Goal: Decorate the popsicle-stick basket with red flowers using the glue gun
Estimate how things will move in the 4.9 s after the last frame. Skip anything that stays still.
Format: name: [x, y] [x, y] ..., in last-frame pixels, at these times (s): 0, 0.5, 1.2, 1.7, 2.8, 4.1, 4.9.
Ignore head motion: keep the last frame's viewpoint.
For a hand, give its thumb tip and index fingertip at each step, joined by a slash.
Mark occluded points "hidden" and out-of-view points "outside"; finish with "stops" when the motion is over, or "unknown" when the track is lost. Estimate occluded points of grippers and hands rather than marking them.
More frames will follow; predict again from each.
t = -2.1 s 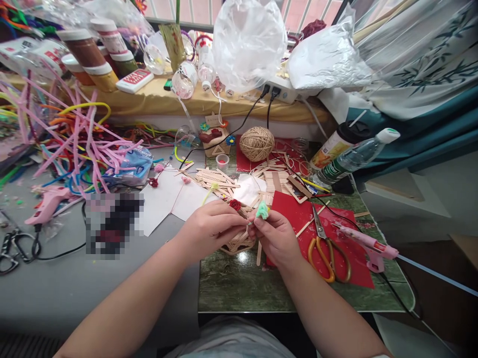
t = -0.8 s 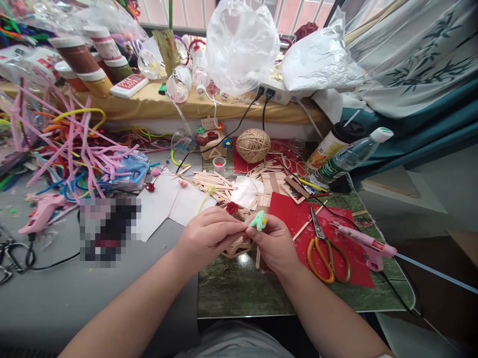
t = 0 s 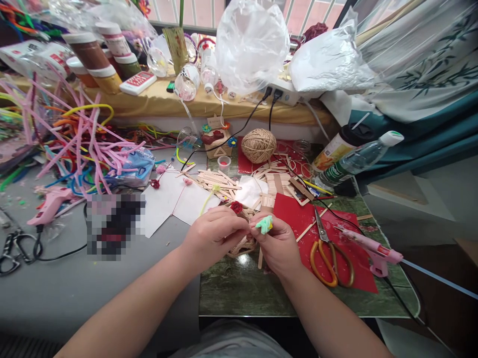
green crocheted flower: [264, 225] [278, 209] [258, 212] [259, 212] [255, 215] stops
left hand: [246, 230]/[251, 231] [247, 229]/[251, 220] [249, 234]/[263, 222] [251, 237]/[262, 226] [250, 238]/[257, 233] [225, 216]/[230, 198] [220, 217]/[216, 213]
right hand: [251, 229]/[251, 227] [264, 216]/[265, 212] [259, 220]/[254, 221] [259, 216]/[255, 206] [255, 219]/[256, 212] [247, 214]/[244, 199] [250, 218]/[252, 213]

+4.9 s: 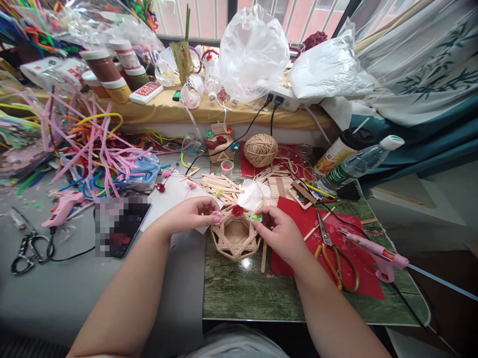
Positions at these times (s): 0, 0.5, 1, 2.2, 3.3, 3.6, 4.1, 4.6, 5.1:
green crocheted flower: [255, 217] [259, 222] [260, 222] [263, 214] [257, 227] [256, 218] [254, 216] [254, 215] [254, 220]
left hand: [223, 220]/[219, 216] [228, 225]/[232, 210] [233, 225]/[235, 216] [234, 225]/[237, 215] [234, 225]/[236, 216] [234, 225]/[236, 216] [232, 222]/[233, 215] stops
right hand: [252, 221]/[255, 216] [252, 224]/[256, 212] [257, 222]/[259, 221] [259, 214]/[262, 212] [260, 228]/[249, 224] [254, 223]/[251, 216] stops

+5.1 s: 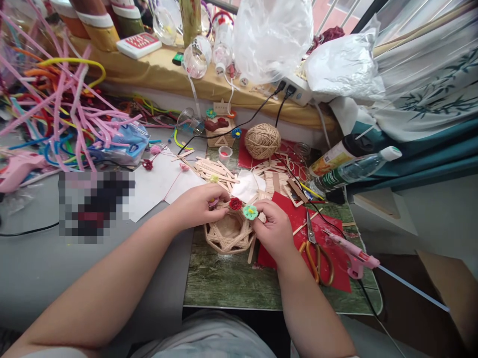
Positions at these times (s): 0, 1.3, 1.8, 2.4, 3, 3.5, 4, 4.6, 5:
pink crocheted flower: [213, 204] [214, 204] [213, 202] hidden hidden [212, 203] [212, 202] [212, 201] [207, 189]
left hand: [226, 210]/[228, 204] [226, 210]/[231, 203] [228, 209]/[233, 204] [229, 211]/[232, 204] [228, 210]/[232, 204] [229, 210]/[231, 205] [228, 210]/[230, 205] [216, 201]/[217, 195] [211, 187]/[212, 182]
right hand: [252, 214]/[248, 215] [252, 215]/[249, 216] [252, 216]/[247, 213] [250, 217]/[243, 216] [251, 220]/[244, 220] [251, 221]/[254, 226] [250, 219]/[247, 222] [249, 221]/[250, 224] [248, 223]/[247, 223]

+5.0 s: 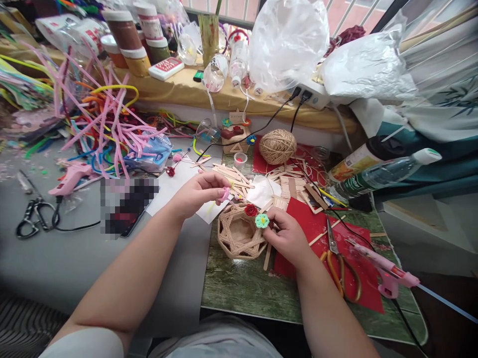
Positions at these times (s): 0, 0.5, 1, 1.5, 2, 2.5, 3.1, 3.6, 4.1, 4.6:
pink crocheted flower: [224, 194] [247, 220] [234, 200] [213, 198] [226, 196] [229, 199] [248, 202] [236, 207] [230, 213] [225, 214]
left hand: [229, 193]/[229, 188] [250, 221]/[253, 213] [237, 198]/[237, 192] [223, 195]/[223, 190] [233, 191]/[230, 191] [236, 195]/[233, 192] [230, 208]/[233, 203] [226, 212]/[228, 213] stops
right hand: [264, 228]/[263, 228] [262, 217]/[260, 213] [266, 223]/[265, 212] [266, 224]/[259, 216] [268, 224]/[265, 208] [259, 228]/[255, 213] [242, 210]/[241, 205] [235, 213]/[228, 208] [232, 213]/[225, 216] [230, 214]/[224, 217]

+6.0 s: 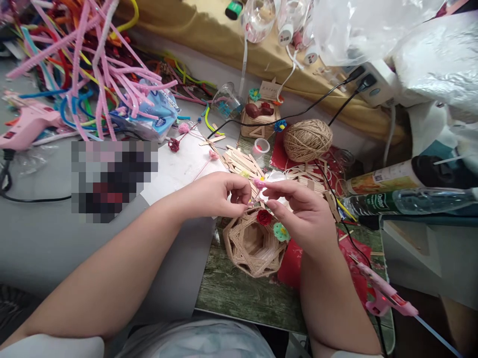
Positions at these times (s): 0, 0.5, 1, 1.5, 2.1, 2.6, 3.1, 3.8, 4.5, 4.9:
pink crocheted flower: [260, 185] [262, 214] [252, 219] [246, 222] [249, 221] [251, 223] [249, 222] [252, 230] [249, 232] [257, 224]
left hand: [244, 210]/[244, 209] [237, 209]/[240, 208] [251, 215]/[249, 213] [246, 215]/[246, 214] [256, 225]/[248, 219] [264, 232]/[253, 224] [259, 235]/[250, 222] [270, 254]/[256, 229] [233, 226]/[223, 211] [243, 228]/[238, 218]
right hand: [268, 201]/[266, 184] [265, 209]/[261, 201] [251, 216]/[254, 214] [251, 218]/[250, 221] [264, 214]/[262, 212] [282, 241]/[292, 218] [278, 250]/[286, 225] [283, 258]/[284, 234] [286, 262]/[286, 236] [294, 249]/[291, 225]

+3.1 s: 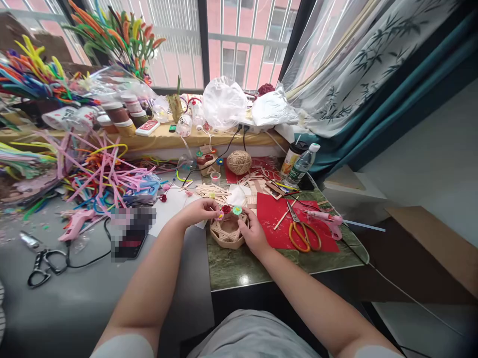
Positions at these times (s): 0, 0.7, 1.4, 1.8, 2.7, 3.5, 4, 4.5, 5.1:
popsicle-stick basket: [228, 231] [228, 231] [228, 231] [230, 227] [229, 221] [226, 214] [208, 204] [215, 215] [229, 211]
green crocheted flower: [237, 210] [237, 210] [237, 210] [241, 207] [239, 205] [236, 194] [212, 178] [223, 192] [222, 197]
pink crocheted flower: [220, 215] [220, 215] [219, 217] [222, 212] [222, 208] [219, 196] [199, 183] [217, 189] hidden
left hand: [223, 214]/[219, 214] [226, 217]/[221, 214] [204, 213]/[201, 214] [211, 212]/[211, 214] [223, 239]/[222, 200] [222, 224]/[220, 194] [197, 204]/[207, 187] [206, 209]/[219, 197] [219, 204]/[220, 198]
right hand: [240, 220]/[240, 207] [242, 221]/[240, 211] [243, 222]/[240, 211] [246, 214]/[242, 205] [234, 232]/[242, 197] [242, 223]/[246, 194] [252, 204]/[248, 200] [247, 214]/[237, 202] [244, 219]/[247, 194]

